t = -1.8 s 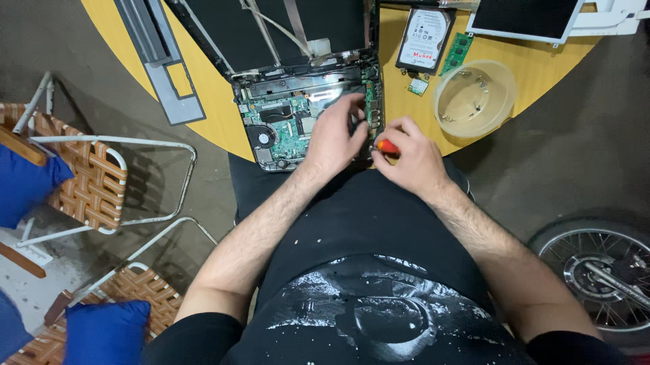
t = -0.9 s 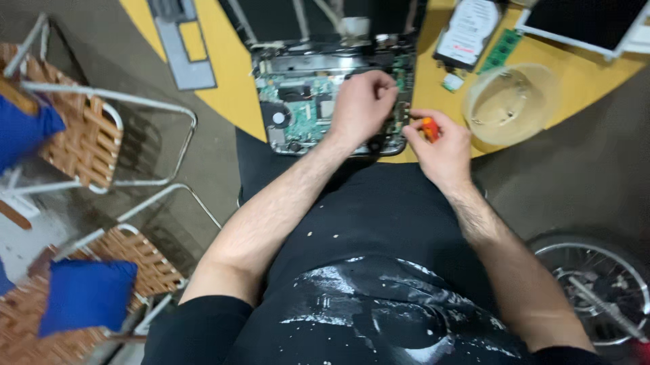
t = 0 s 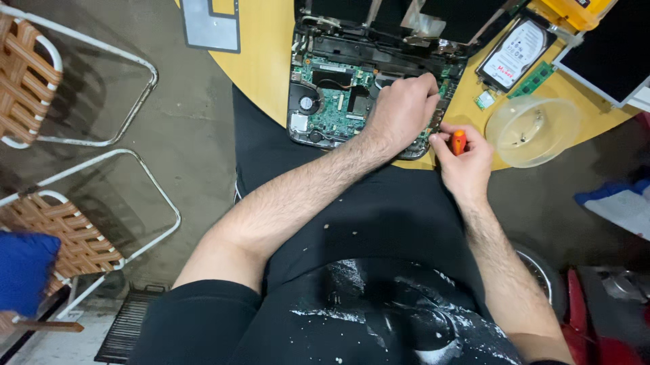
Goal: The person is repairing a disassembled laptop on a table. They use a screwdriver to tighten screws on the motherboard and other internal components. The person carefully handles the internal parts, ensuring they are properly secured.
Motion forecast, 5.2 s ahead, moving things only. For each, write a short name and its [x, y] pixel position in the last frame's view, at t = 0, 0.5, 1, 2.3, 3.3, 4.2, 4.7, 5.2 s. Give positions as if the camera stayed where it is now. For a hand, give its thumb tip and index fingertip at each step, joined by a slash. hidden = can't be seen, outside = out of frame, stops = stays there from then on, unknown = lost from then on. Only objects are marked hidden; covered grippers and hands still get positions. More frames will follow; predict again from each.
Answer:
orange-red screwdriver: [458, 141] [454, 142] [456, 147] [425, 156] [438, 160] [464, 169] [523, 185] [471, 188]
left hand: [437, 96]/[433, 97] [434, 111]/[446, 88] [423, 100]/[433, 82] [398, 131]/[398, 125] [401, 143]/[404, 135] [399, 139]/[402, 128] [389, 131]/[392, 122] [430, 180]/[428, 177]
right hand: [432, 139]/[441, 127] [431, 140]/[443, 120] [438, 142]/[445, 132] [419, 155]/[413, 140] [428, 160]/[430, 148] [450, 162]/[447, 167] [546, 189]/[516, 168] [451, 182]/[451, 180]

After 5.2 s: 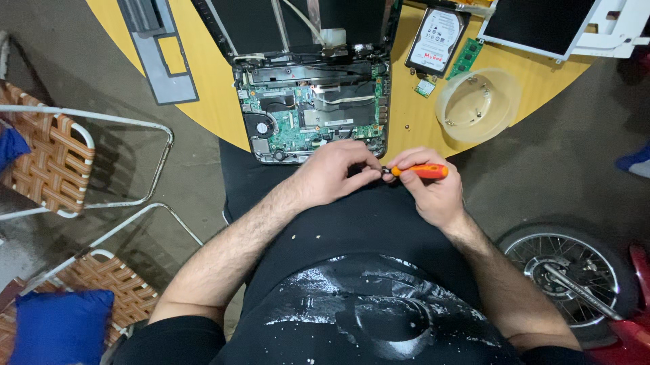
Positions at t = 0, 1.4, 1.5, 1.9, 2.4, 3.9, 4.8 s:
orange-red screwdriver: [419, 171] [438, 158] [439, 157] [433, 150] [433, 152] [419, 169] [417, 167]
small metal screw: [406, 127] [406, 127] [406, 127] [406, 127] [407, 128] [379, 138] [377, 140]
left hand: [378, 172]/[378, 170] [378, 112]/[382, 94] [374, 116]/[382, 85] [374, 123]/[381, 79] [380, 124]/[384, 86] [378, 143]/[381, 135] [373, 148]/[378, 134]
right hand: [398, 169]/[400, 167] [422, 149]/[424, 151] [424, 147]/[426, 148] [421, 142]/[426, 142] [420, 143]/[428, 142] [404, 163]/[417, 162] [398, 162]/[412, 160]

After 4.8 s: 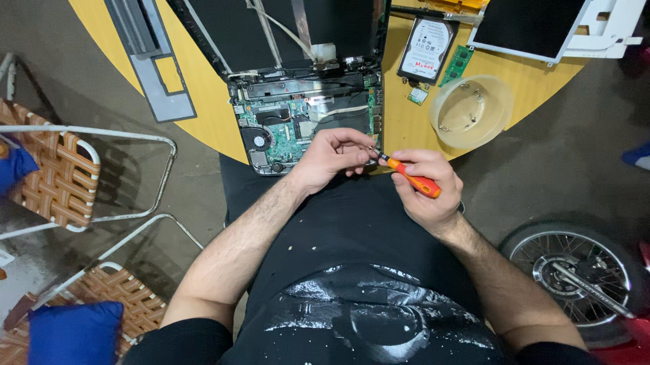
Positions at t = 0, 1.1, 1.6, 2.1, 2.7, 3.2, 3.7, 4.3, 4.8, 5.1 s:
orange-red screwdriver: [410, 176] [396, 93] [390, 91] [391, 89] [390, 82] [382, 80] [382, 81] [377, 77] stops
left hand: [368, 157]/[373, 143] [367, 146]/[370, 101] stops
right hand: [391, 171]/[405, 169] [380, 89]/[393, 87] [375, 85]/[386, 83] [377, 85]/[388, 80] [377, 82]/[390, 76] [385, 81]/[382, 78] [384, 82]/[383, 79] [379, 77]/[387, 73] [379, 74]/[386, 70] [380, 76]/[395, 75]

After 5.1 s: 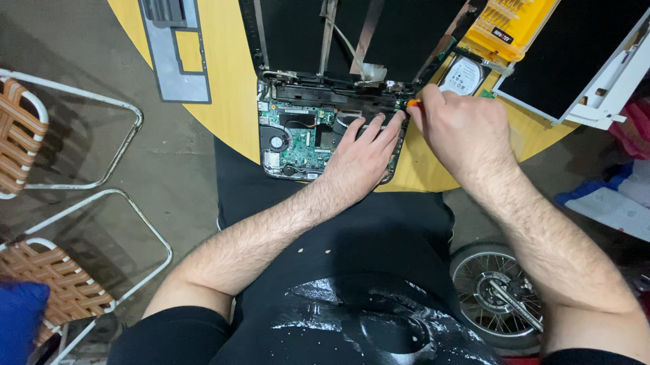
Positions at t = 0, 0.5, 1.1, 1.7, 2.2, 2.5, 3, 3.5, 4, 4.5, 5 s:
right hand: [421, 107]/[436, 110] [419, 108]/[430, 110] [414, 108]/[429, 108] [413, 114]/[430, 113] [421, 118]/[435, 107] [419, 113]/[436, 111] [420, 116]/[437, 111] [419, 116]/[435, 113] [420, 114]/[435, 112] [419, 113]/[435, 110] [407, 117]/[437, 112]

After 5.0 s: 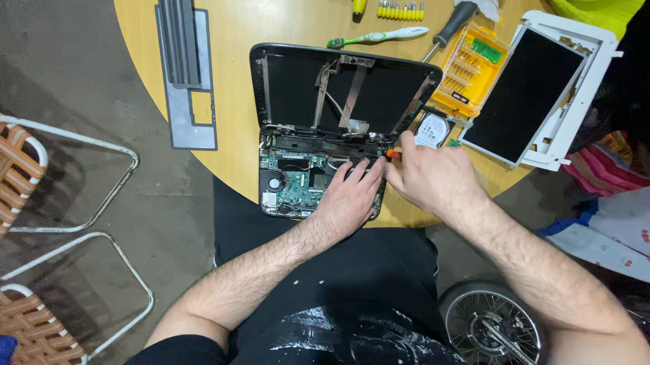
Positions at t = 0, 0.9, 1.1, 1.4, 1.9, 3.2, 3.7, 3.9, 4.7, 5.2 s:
orange-red screwdriver: [393, 154] [389, 151] [391, 150] [391, 150] [387, 153] [421, 205] [423, 234] [419, 229] [412, 233] [421, 232]
left hand: [371, 208]/[380, 171] [370, 208]/[379, 170] [370, 209]/[380, 169] [369, 209]/[379, 170] [370, 208]/[378, 170] [353, 211]/[355, 195] [350, 204]/[349, 194] [349, 200]/[348, 194] [355, 205]/[356, 205] [371, 207]/[368, 205]
right hand: [384, 161]/[410, 156] [395, 159]/[408, 159] [397, 152]/[406, 153] [399, 153]/[408, 156] [396, 154]/[402, 159] [410, 203]/[418, 199] [420, 229]/[418, 227] [418, 226]/[413, 220] [408, 229]/[414, 228] [412, 225]/[418, 224]

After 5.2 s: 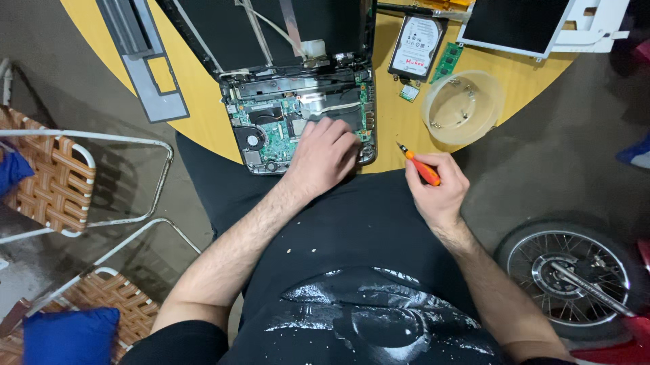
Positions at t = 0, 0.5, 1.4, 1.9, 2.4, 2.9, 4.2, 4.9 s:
orange-red screwdriver: [420, 166] [419, 162] [395, 163] [392, 168] [383, 171] stops
left hand: [356, 148]/[352, 145] [361, 149]/[355, 147] [348, 147]/[354, 140] [332, 146]/[336, 136] [338, 152]/[335, 142] [338, 152]/[335, 139] [344, 152]/[338, 153] [340, 152]/[341, 147]
right hand: [409, 160]/[415, 157] [410, 156]/[415, 154] [375, 161]/[386, 161] [365, 167]/[373, 159] [357, 173]/[371, 164] [357, 168]/[370, 161] [358, 165]/[364, 166] [360, 164]/[366, 166]

